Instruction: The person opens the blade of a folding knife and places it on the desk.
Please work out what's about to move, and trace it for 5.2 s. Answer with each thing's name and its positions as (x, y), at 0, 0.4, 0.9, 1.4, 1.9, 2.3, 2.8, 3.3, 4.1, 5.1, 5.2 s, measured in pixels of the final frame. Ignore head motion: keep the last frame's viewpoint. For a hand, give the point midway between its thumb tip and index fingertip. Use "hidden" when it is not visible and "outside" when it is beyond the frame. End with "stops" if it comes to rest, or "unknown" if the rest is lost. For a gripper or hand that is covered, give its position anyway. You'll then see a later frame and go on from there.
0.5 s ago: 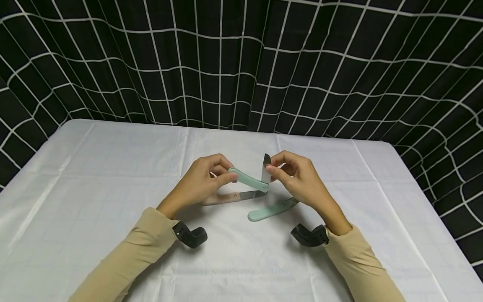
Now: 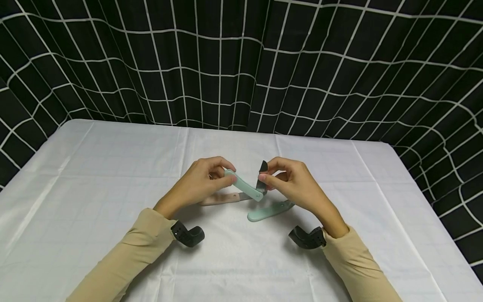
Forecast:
mint green folding knife: (253, 191) (252, 191) (255, 176) (250, 179) (246, 183) (245, 181) (247, 167) (248, 157) (246, 163) (248, 156) (248, 155)
left hand: (246, 174) (246, 176) (242, 167) (240, 166) (240, 172) (240, 169) (236, 158) (234, 151) (235, 159) (235, 152) (234, 152)
right hand: (270, 174) (270, 176) (282, 163) (281, 162) (277, 169) (278, 169) (285, 160) (285, 157) (280, 160) (283, 155) (285, 154)

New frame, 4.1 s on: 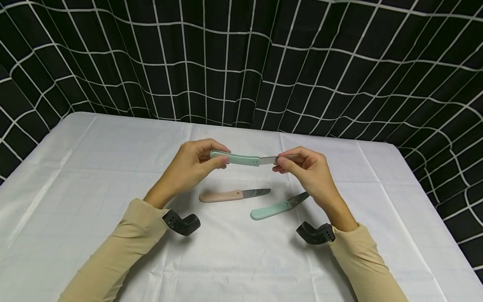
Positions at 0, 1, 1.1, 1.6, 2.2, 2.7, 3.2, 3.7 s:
mint green folding knife: (251, 161) (254, 154) (254, 153) (252, 156) (248, 167) (246, 173) stops
left hand: (241, 157) (240, 149) (240, 150) (235, 154) (234, 166) (234, 172) stops

